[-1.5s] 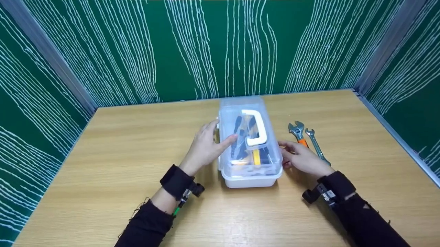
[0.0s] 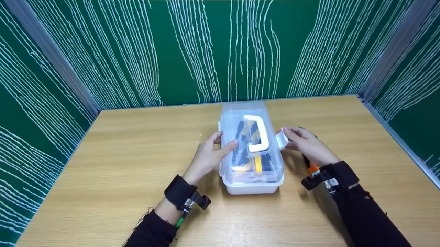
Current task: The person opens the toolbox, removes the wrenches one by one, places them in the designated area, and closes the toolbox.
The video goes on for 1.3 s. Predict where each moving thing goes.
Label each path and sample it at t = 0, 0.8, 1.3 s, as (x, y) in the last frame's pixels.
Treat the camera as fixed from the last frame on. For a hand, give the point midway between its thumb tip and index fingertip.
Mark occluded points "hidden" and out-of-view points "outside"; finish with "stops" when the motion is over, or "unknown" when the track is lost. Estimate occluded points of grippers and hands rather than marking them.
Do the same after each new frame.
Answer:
right hand: (290, 129) (285, 135) (284, 137)

